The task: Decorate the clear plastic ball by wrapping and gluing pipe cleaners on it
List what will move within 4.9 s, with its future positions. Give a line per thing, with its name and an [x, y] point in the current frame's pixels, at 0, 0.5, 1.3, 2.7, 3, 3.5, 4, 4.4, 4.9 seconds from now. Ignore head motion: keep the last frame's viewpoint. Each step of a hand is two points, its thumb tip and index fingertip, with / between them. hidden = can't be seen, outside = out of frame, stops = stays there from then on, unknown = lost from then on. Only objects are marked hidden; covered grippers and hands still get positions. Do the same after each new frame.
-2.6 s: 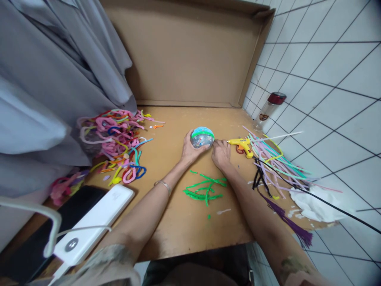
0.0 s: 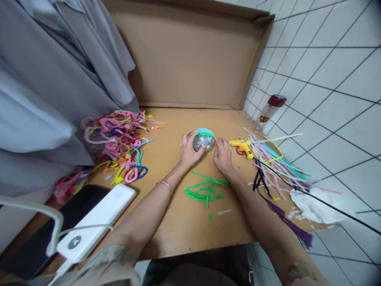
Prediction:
twisted green pipe cleaner strands: [212, 180] [212, 180] [213, 160] [212, 159] [204, 155] [199, 149] [199, 147] [201, 143] [202, 145]
left hand: [205, 146]/[199, 133] [194, 141]/[194, 140] [190, 140]/[194, 142] [199, 142]/[203, 143] [189, 136]/[193, 143] [179, 134]/[184, 140] [180, 134]/[186, 140] [182, 135]/[186, 141] [183, 135]/[186, 145]
right hand: [218, 150]/[213, 139] [200, 166]/[206, 167] [209, 158]/[213, 162] [207, 155]/[208, 161] [208, 158]/[208, 160] [209, 154]/[213, 158] [205, 157]/[207, 158] [212, 145]/[210, 152] [215, 143]/[212, 150]

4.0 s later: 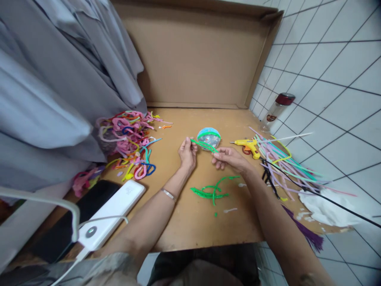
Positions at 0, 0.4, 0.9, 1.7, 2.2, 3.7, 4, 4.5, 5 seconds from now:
twisted green pipe cleaner strands: [205, 146] [207, 142] [208, 144] [210, 159] [211, 162] [211, 136] [207, 133] [199, 140] [198, 147]
left hand: [187, 134]/[192, 139] [188, 134]/[192, 140] [190, 135]/[193, 144] [208, 141]/[213, 153] [219, 154]/[217, 157] [216, 148]/[212, 149] [212, 144]/[209, 145] [204, 137]/[201, 141] [192, 133]/[191, 140]
right hand: [211, 156]/[213, 157] [218, 144]/[216, 152] [222, 142]/[218, 149] [223, 147]/[222, 150] [223, 145]/[220, 150] [226, 138]/[224, 143] [209, 151]/[211, 157] [208, 158]/[212, 162] [206, 161]/[210, 166]

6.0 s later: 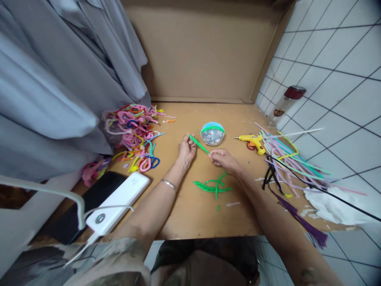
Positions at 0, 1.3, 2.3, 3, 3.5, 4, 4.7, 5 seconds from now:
twisted green pipe cleaner strands: [199, 145] [199, 142] [200, 144] [198, 144] [199, 144] [207, 144] [212, 154] [210, 154]
left hand: [191, 130]/[189, 136] [188, 127]/[186, 136] [189, 127]/[187, 136] [189, 130]/[183, 132] [186, 133]/[180, 135] [190, 131]/[188, 131] [223, 150]/[222, 157] [219, 145]/[219, 152]
right hand: [208, 157]/[212, 160] [208, 154]/[215, 158] [209, 155]/[217, 159] [207, 156]/[214, 159] [209, 153]/[216, 158] [220, 151]/[228, 155] [225, 149]/[234, 154] [229, 139]/[229, 143]

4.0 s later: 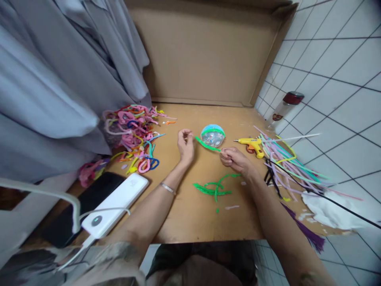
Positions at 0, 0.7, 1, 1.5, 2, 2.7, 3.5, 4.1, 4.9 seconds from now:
twisted green pipe cleaner strands: [207, 146] [211, 156] [210, 156] [209, 157] [209, 158] [217, 167] [220, 169] [218, 168] [212, 166]
left hand: [190, 133]/[189, 133] [223, 153]/[221, 160] [219, 148]/[219, 155] [220, 148]/[221, 153] [221, 151]/[222, 156] [227, 150]/[223, 152] [225, 150]/[220, 152] stops
right hand: [220, 154]/[228, 158] [226, 152]/[234, 157] [229, 142]/[229, 146] [224, 144]/[224, 148] [222, 146]/[225, 149] [223, 145]/[224, 148] [222, 147]/[223, 149] [221, 147]/[223, 151] [222, 145]/[225, 150]

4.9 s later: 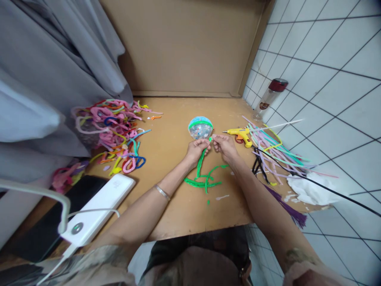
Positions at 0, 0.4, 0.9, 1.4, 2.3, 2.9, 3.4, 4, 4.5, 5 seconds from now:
left hand: [211, 142]/[209, 144] [211, 141]/[208, 143] [211, 141]/[207, 144] [211, 141]/[208, 145] [212, 144]/[209, 146] [213, 144]/[209, 147] [196, 136]/[197, 136] [197, 135]/[188, 122] [206, 137]/[191, 119] [200, 135]/[187, 121]
right hand: [210, 136]/[213, 142] [209, 140]/[210, 140] [209, 139]/[211, 140] [209, 139]/[211, 142] [211, 139]/[214, 146] [211, 142]/[214, 146] [214, 140]/[217, 144] [216, 138]/[216, 134] [213, 136]/[215, 125] [217, 130]/[214, 123]

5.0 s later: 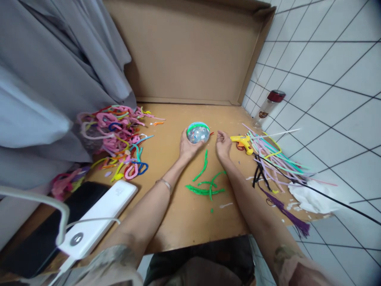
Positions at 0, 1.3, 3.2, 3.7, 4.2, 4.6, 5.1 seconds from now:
clear plastic ball with blue and green wrapping: [198, 133] [198, 135] [203, 136] stops
left hand: [203, 142]/[190, 128] [202, 144]/[190, 128] [205, 147]/[194, 129] [207, 147]/[196, 129] [206, 147]/[196, 128] [207, 148]/[198, 129] [196, 144]/[188, 125]
right hand: [218, 138]/[216, 130] [215, 140]/[211, 140] unknown

